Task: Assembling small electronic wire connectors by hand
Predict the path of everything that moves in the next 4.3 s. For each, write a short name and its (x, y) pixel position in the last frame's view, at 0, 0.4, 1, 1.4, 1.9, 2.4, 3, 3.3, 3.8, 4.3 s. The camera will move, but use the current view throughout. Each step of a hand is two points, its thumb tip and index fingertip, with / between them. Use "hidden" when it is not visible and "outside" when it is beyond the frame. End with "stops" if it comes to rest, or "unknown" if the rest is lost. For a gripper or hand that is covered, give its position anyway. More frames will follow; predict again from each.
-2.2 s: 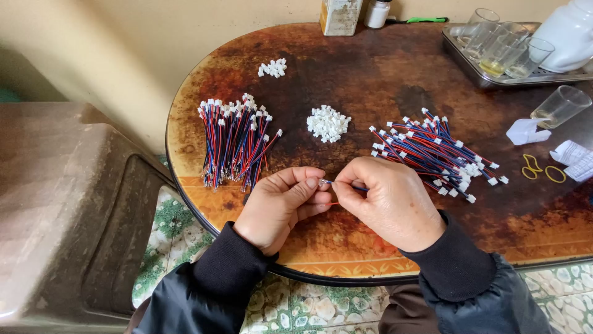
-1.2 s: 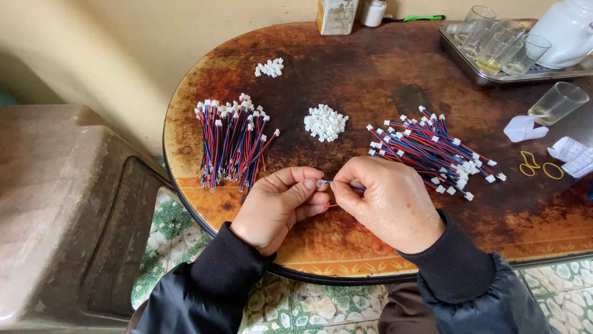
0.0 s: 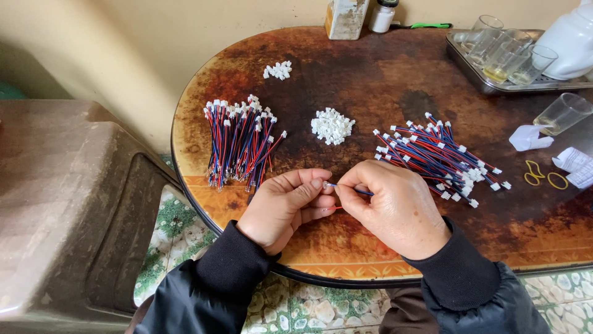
left hand: (320, 180)/(328, 179) (323, 183)/(330, 182) (324, 186)/(329, 179) (327, 187)/(332, 187) (322, 183)/(325, 179) (326, 186)/(330, 187) (320, 179)/(323, 174) (331, 186)/(333, 185) (329, 185)/(332, 186) (326, 183)/(334, 189)

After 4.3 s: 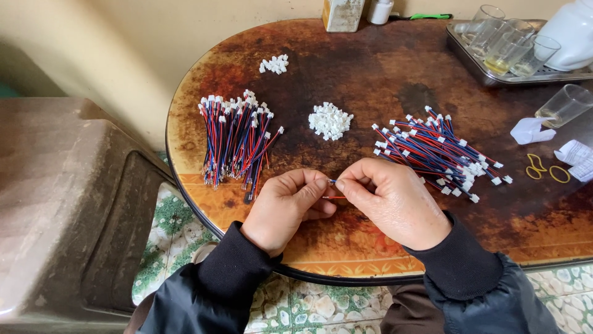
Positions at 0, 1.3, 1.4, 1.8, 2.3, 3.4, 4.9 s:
left hand: (325, 180)/(332, 185) (324, 179)/(330, 184) (323, 177)/(329, 185) (321, 177)/(329, 183) (325, 181)/(331, 184) (326, 182)/(331, 181) (316, 177)/(324, 175)

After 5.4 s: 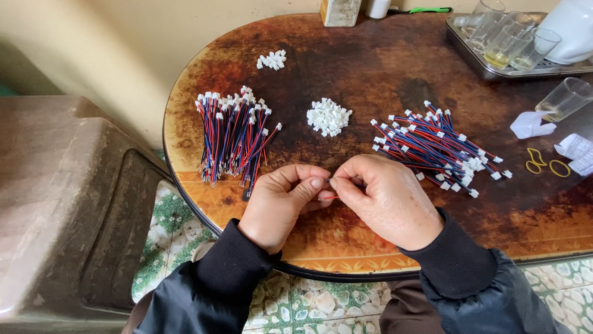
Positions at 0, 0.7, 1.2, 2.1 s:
left hand: (320, 176)/(327, 174) (319, 174)/(324, 174) (323, 177)/(328, 178) (311, 174)/(313, 161)

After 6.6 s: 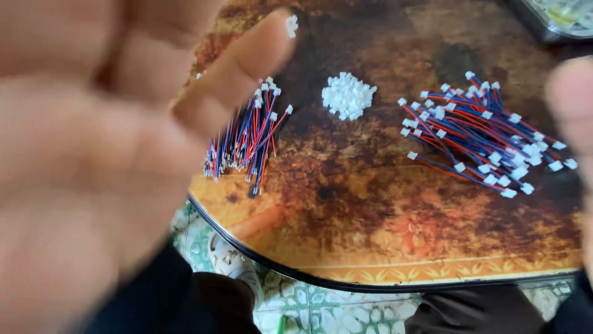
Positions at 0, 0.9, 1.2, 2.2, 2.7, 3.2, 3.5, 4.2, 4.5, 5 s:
red, blue and black wire lead with white plug: hidden (292, 126) (286, 133) (315, 145) (328, 141) (350, 131) (356, 128) (372, 121) (376, 151) (387, 151)
left hand: (284, 100)/(271, 71) (311, 106)/(305, 109) (309, 108)/(306, 112) (336, 115)/(327, 87) (312, 106)/(323, 99) (335, 119)/(338, 112) (354, 136)/(356, 135) (318, 128)/(322, 134) (340, 147)/(339, 154) (341, 145)/(340, 142)
right hand: (581, 71)/outside (371, 155)/(387, 82) (343, 150)/(344, 101) (329, 137)/(325, 116) (326, 136)/(334, 108) (365, 115)/(360, 113) (375, 121)/(367, 114) (434, 98)/(419, 102) (360, 153)/(360, 137) (363, 145)/(358, 149)

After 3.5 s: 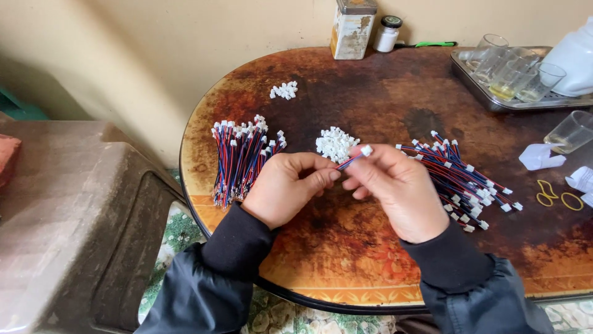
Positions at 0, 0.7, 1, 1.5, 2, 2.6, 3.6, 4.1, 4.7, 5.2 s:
red, blue and black wire lead with white plug: (339, 167) (352, 162) (354, 185) (364, 186) (362, 184) (384, 180) (378, 190) (366, 198) stops
left hand: (338, 173)/(340, 172) (309, 166)/(312, 171) (326, 182)/(326, 188) (327, 180)/(327, 178) (324, 175)/(328, 180) (319, 162)/(324, 159) (321, 170)/(320, 169) (324, 184)/(332, 179) (326, 186)/(332, 184) (327, 190)/(332, 185)
right hand: (353, 162)/(347, 156) (397, 146)/(387, 149) (341, 185)/(342, 173) (344, 180)/(341, 184) (345, 176)/(344, 167) (366, 175)/(362, 181) (359, 184)/(358, 189) (346, 192)/(345, 199) (345, 191)/(346, 197) (347, 193)/(350, 198)

